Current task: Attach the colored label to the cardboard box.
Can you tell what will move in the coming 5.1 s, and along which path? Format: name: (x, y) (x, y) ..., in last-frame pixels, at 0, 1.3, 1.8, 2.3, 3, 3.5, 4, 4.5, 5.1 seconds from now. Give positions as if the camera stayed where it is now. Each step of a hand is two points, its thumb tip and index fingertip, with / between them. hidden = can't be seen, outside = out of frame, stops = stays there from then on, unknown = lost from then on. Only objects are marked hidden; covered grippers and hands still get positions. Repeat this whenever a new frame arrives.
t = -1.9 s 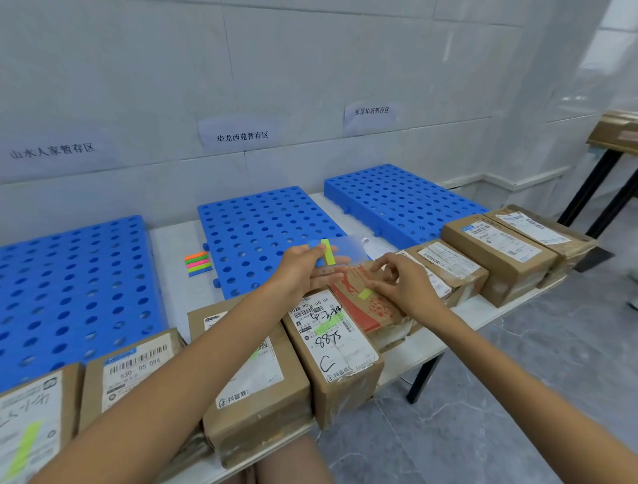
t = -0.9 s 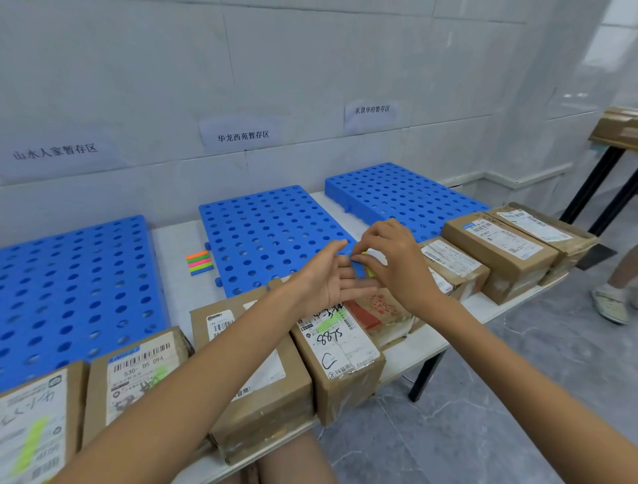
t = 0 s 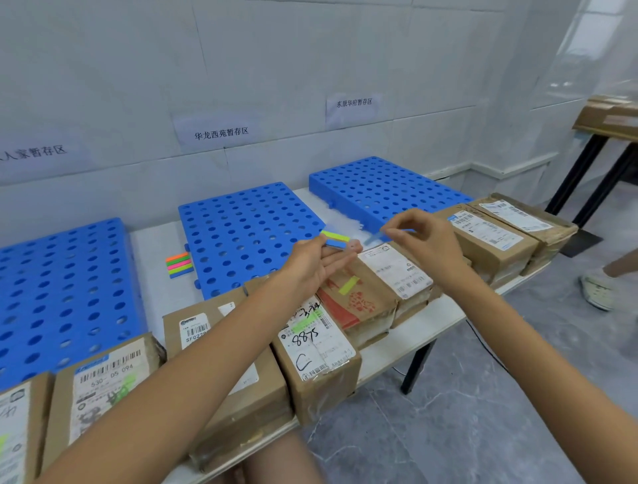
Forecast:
clear sheet of yellow and blue labels: (338, 236) (375, 252) (383, 258) (378, 240) (388, 232) (397, 248) (408, 246) (407, 254) (390, 225)
blue sticky label: (375, 237) hidden hidden hidden (394, 265) stops
left hand: (327, 235)/(348, 245) (363, 250)/(381, 256) (376, 232)/(393, 261) (367, 235)/(389, 252) (375, 224)/(388, 239) (384, 238)/(399, 247) (395, 239)/(418, 247) (398, 236)/(412, 248) (374, 218)/(387, 232)
right hand: (386, 232)/(387, 230) (366, 252)/(358, 236) (373, 245)/(375, 245) (390, 243)/(390, 243) (423, 252)/(428, 246) (440, 233)/(434, 226) (402, 240)/(396, 234) (397, 242)/(399, 240) (487, 210)/(488, 211)

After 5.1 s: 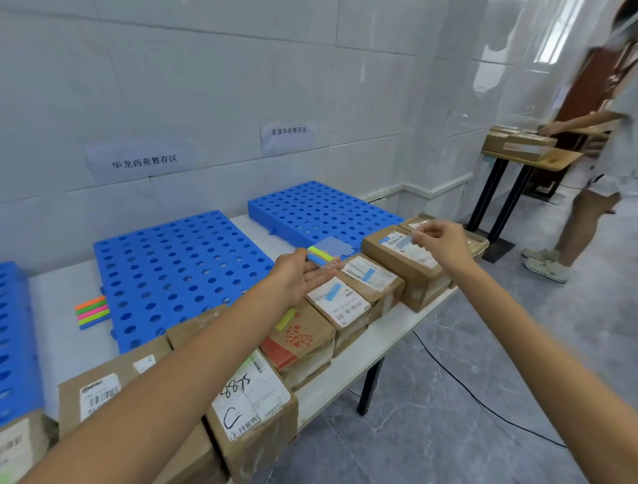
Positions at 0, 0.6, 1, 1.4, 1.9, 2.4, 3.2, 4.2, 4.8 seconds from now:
clear sheet of yellow and blue labels: (324, 253) (335, 261) (355, 212) (388, 144) (456, 45) (414, 62) (420, 113) (399, 168) (343, 140)
blue sticky label: (406, 239) (415, 255) stops
yellow sticky label: hidden hidden hidden hidden hidden hidden (449, 48) (461, 214) (478, 129)
left hand: (307, 248)/(322, 260) (322, 255)/(334, 264) (343, 204)/(354, 217) (374, 138)/(389, 153) (439, 26)/(462, 52) (397, 45)/(418, 69) (413, 113)/(419, 120) (390, 164)/(397, 166) (335, 140)/(346, 136)
right hand: (411, 233)/(412, 234) (413, 247)/(422, 247) (427, 243)/(423, 243) (397, 144)/(391, 136) (451, 27)/(443, 39) (404, 39)/(412, 55) (434, 104)/(428, 90) (452, 236)/(452, 228) (361, 126)/(349, 128)

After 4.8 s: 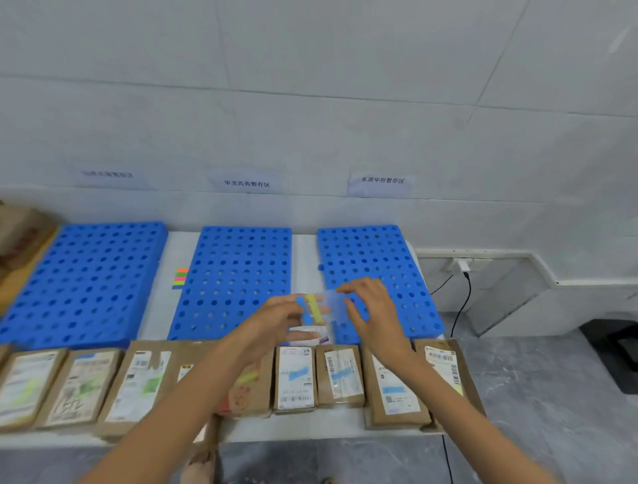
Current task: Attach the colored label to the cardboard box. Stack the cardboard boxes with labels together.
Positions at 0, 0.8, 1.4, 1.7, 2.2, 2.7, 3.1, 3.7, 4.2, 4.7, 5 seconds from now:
clear sheet of yellow and blue labels: (317, 308) (29, 281) outside outside outside outside outside outside outside outside outside
large cardboard box marked 5082: hidden outside outside outside outside outside (18, 319) (74, 368) (81, 379) stops
left hand: (305, 309)/(323, 304) (12, 284)/(39, 280) outside outside outside outside outside outside outside outside outside
right hand: (346, 298)/(338, 292) (13, 281)/(15, 278) outside outside outside outside outside/(3, 297) (11, 332)/(18, 315) outside outside outside

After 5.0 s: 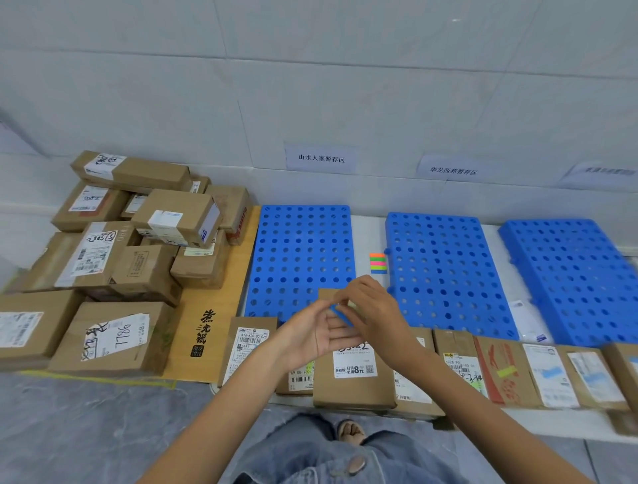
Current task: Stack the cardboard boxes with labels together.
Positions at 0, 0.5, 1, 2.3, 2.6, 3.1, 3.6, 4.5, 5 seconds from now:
clear sheet of yellow and blue labels: (342, 313) (344, 307) (329, 291) (360, 276) (383, 271) (373, 299) stops
five-color sticky label pad: (378, 263) (378, 263) (378, 263) (378, 263) (378, 263) (378, 263) (381, 265) (385, 240) (353, 258)
blue sticky label: hidden hidden (345, 305) (357, 347) stops
left hand: (344, 296)/(364, 310) (340, 297)/(357, 304) (318, 293)/(335, 295) (348, 274)/(352, 281) (358, 262)/(361, 269) (365, 254)/(370, 253) (380, 271)/(373, 249) (372, 231)/(381, 235) (336, 250)/(348, 251)
right hand: (341, 300)/(334, 300) (341, 299)/(339, 303) (350, 305)/(353, 305) (389, 267)/(375, 268) (404, 262)/(400, 265) (390, 269)/(391, 271) (403, 259)/(397, 263) (398, 230)/(396, 225) (349, 256)/(350, 237)

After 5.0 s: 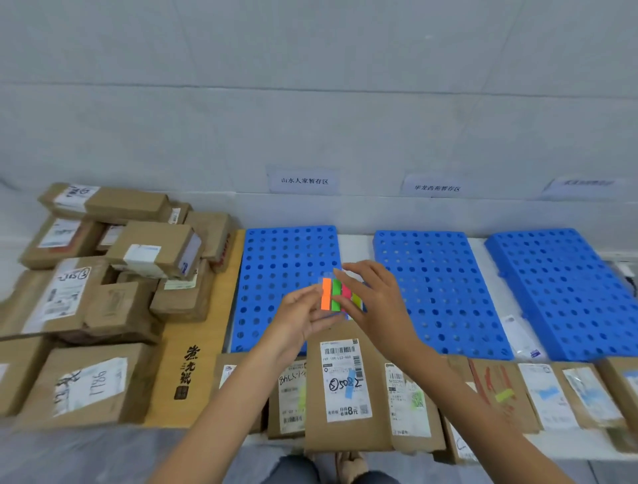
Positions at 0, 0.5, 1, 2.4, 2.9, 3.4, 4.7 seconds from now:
five-color sticky label pad: (341, 295) (250, 309) (106, 348) (304, 305) (348, 366) (207, 319) (143, 330)
large cardboard box marked 5082: (345, 384) (345, 384) (345, 384) (345, 384) (344, 379) (216, 349) (158, 359)
blue sticky label: (350, 384) (350, 384) (350, 384) (350, 384) (348, 386) (211, 340) (153, 351)
left hand: (323, 288)/(335, 287) (230, 303)/(240, 303) (60, 414)/(56, 412) (276, 351)/(262, 332) (335, 381)/(314, 345) (194, 337)/(182, 313) (133, 345)/(130, 326)
right hand: (336, 295)/(337, 272) (256, 296)/(260, 301) (120, 333)/(116, 344) (313, 298)/(316, 311) (355, 361)/(356, 371) (218, 310)/(220, 321) (155, 322)/(154, 330)

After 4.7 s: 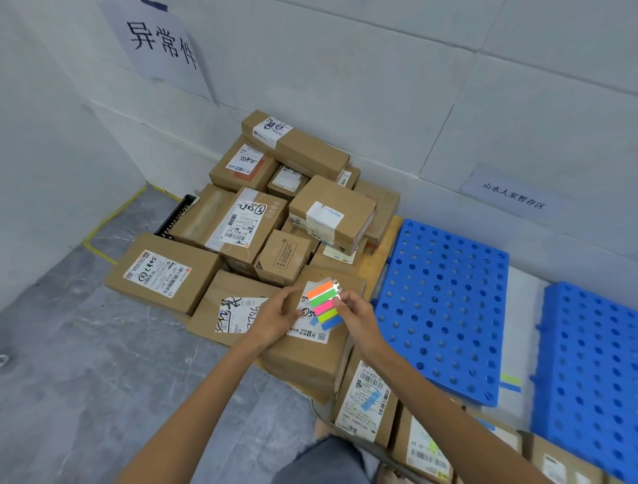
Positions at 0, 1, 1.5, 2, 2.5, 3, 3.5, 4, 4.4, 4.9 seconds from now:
five-color sticky label pad: (324, 304) (365, 220) (428, 234) (605, 393) (568, 450) (595, 481) outside outside outside outside
small cardboard box with wraparound white label: (332, 213) (332, 209) (386, 228) (550, 401) outside outside stops
blue sticky label: (314, 320) (320, 333) stops
left hand: (300, 308)/(299, 285) (306, 200)/(301, 180) (358, 215)/(346, 208) (499, 365)/(476, 349) outside/(477, 474) (585, 469)/(554, 431) outside outside outside outside
right hand: (333, 300)/(332, 308) (374, 221)/(370, 223) (438, 235)/(436, 244) (614, 396)/(624, 417) (579, 447)/(580, 464) (613, 479)/(609, 479) outside/(611, 463) outside/(594, 473) outside outside

